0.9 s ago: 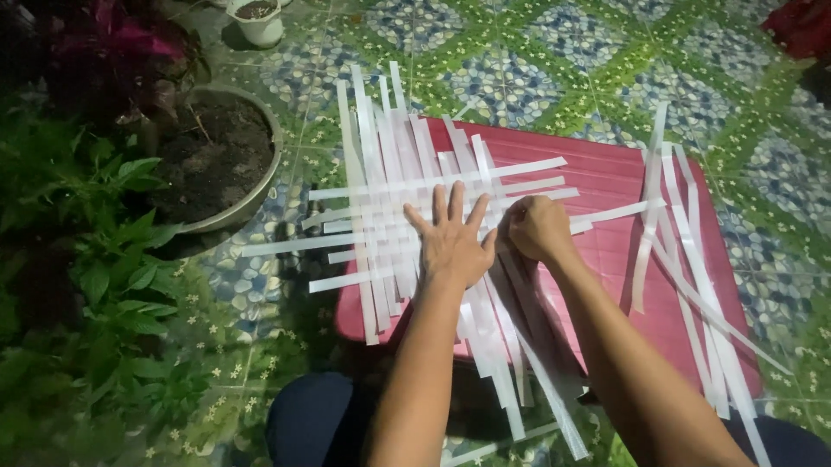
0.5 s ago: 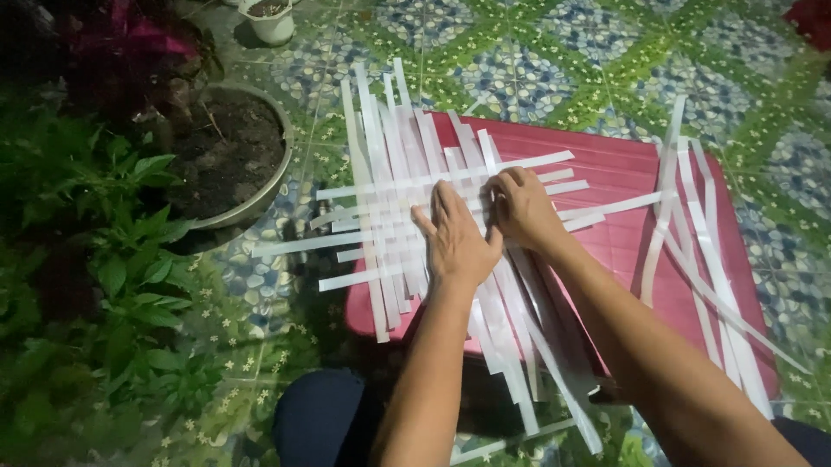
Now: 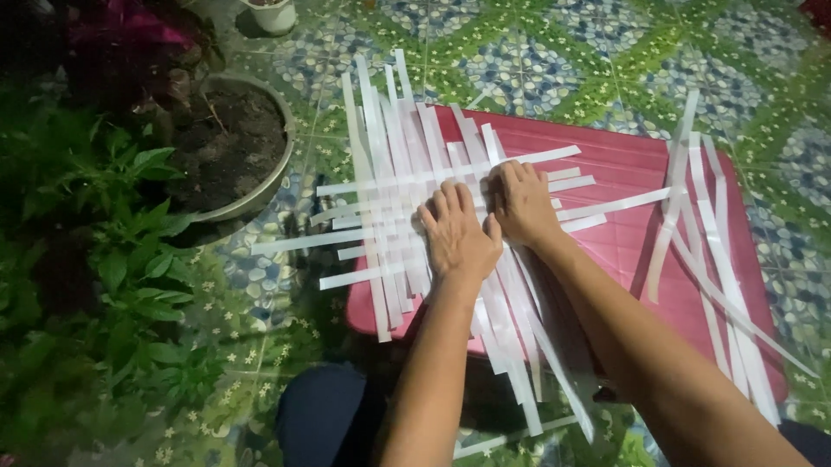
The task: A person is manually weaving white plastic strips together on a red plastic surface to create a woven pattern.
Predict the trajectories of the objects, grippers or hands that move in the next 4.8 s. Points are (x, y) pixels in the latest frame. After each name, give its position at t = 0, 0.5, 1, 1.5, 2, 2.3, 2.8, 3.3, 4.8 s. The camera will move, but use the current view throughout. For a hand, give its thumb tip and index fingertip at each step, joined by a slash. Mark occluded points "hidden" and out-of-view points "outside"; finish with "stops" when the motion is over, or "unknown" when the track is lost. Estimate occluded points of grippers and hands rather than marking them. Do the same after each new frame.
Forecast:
left hand: (495, 217)/(463, 188) (491, 215)/(455, 186) (490, 216)/(450, 196) (487, 210)/(454, 193) (487, 210)/(443, 191) (482, 206)/(430, 190) (478, 189)/(429, 167) (407, 212)/(413, 193) (398, 210)/(405, 202)

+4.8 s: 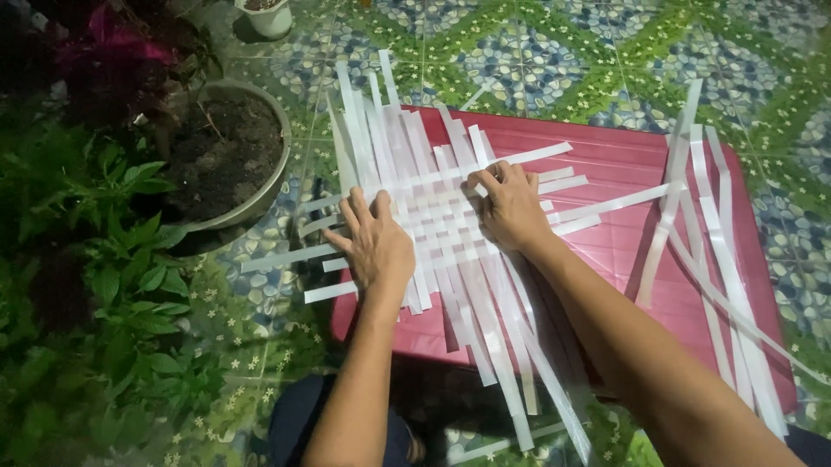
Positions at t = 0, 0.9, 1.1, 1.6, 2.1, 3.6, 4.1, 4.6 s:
left hand: (382, 222)/(390, 212) (383, 223)/(389, 206) (384, 223)/(388, 208) (383, 227)/(387, 212) (383, 225)/(388, 207) (407, 207)/(388, 183) (411, 209)/(382, 184) (401, 206)/(383, 190)
right hand: (482, 199)/(470, 188) (485, 200)/(472, 189) (487, 199)/(471, 188) (489, 201)/(471, 190) (487, 200)/(472, 190) (440, 195)/(434, 174) (440, 194)/(442, 181) (446, 194)/(443, 187)

